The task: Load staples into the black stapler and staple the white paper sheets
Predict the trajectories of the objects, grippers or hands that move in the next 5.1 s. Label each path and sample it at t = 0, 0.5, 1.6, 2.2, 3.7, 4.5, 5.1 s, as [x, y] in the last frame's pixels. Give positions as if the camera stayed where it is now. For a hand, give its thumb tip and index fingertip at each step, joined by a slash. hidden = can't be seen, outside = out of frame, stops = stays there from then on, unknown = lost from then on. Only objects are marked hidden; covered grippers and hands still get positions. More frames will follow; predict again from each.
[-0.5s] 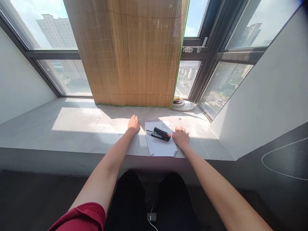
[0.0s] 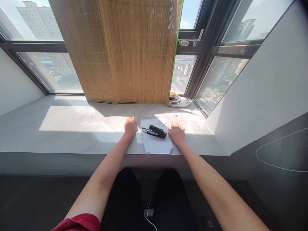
black stapler: [157, 132] [157, 132] [157, 131] [157, 131] [158, 135] [157, 135] [179, 136]
white paper sheets: [156, 138] [156, 138] [156, 138] [156, 138] [156, 138] [156, 138] [177, 136]
small strip of staples: hidden [137, 124] [142, 129] [143, 128] hidden hidden hidden
left hand: [133, 122]/[136, 121] [138, 124]/[140, 122] [146, 130]/[148, 128] [146, 130]/[148, 128] [152, 137]/[150, 129] [141, 122]/[137, 130] [128, 122]/[128, 124]
right hand: [173, 130]/[171, 130] [173, 130]/[171, 129] [158, 133]/[158, 131] [158, 133]/[158, 131] [160, 135]/[158, 132] [159, 137]/[159, 134] [182, 124]/[182, 122]

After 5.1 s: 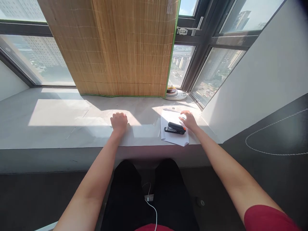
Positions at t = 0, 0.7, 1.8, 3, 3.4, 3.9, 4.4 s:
black stapler: [176, 128] [176, 128] [176, 128] [145, 131] [172, 120] stops
white paper sheets: [174, 128] [149, 126] [123, 130] [148, 130] [148, 130] [148, 131] [153, 133]
left hand: [125, 115]/[125, 117] [98, 122]/[90, 121] [97, 122]/[90, 122] [97, 122]/[90, 122] [98, 123]/[90, 123] [146, 123]/[147, 119] [160, 127]/[161, 120]
right hand: [179, 117]/[179, 115] [149, 112]/[153, 109] [123, 115]/[125, 110] [142, 133]/[140, 126] [169, 120]/[167, 115] [169, 121]/[165, 115] [168, 120]/[164, 113]

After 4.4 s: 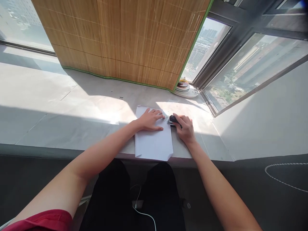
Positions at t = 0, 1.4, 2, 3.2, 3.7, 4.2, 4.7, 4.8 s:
black stapler: [175, 121] [174, 120] [174, 120] [184, 116] [177, 116] [160, 126] stops
left hand: [164, 129]/[165, 119] [162, 134]/[169, 128] [162, 134]/[169, 128] [161, 134]/[167, 125] [150, 118]/[152, 119] [141, 119]/[146, 118] [138, 115]/[142, 115] [138, 115]/[142, 116]
right hand: [175, 122]/[172, 112] [175, 121]/[170, 113] [175, 121]/[169, 113] [185, 119]/[188, 111] [181, 118]/[179, 111] [162, 126]/[160, 118] [175, 125]/[170, 119] [176, 129]/[171, 122]

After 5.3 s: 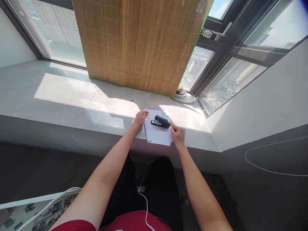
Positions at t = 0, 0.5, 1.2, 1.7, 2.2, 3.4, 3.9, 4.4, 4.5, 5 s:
black stapler: [161, 122] [160, 122] [147, 116] [161, 124] stops
small strip of staples: hidden hidden [134, 116] [134, 113] [146, 111] hidden hidden hidden hidden hidden
left hand: [145, 113]/[148, 114] [144, 110]/[147, 112] [130, 108]/[136, 104] [125, 104]/[137, 101] [126, 103]/[138, 101] [141, 108]/[148, 109] [132, 104]/[143, 105] [146, 104]/[151, 113] [152, 106]/[155, 118] [158, 109]/[159, 125]
right hand: [173, 129]/[169, 123] [160, 124]/[160, 119] [152, 119]/[148, 115] [144, 114]/[143, 113] [148, 111]/[145, 109] [161, 112]/[157, 109] [147, 162]/[142, 153] [153, 163]/[150, 153] [157, 162]/[157, 146] [160, 169]/[156, 151]

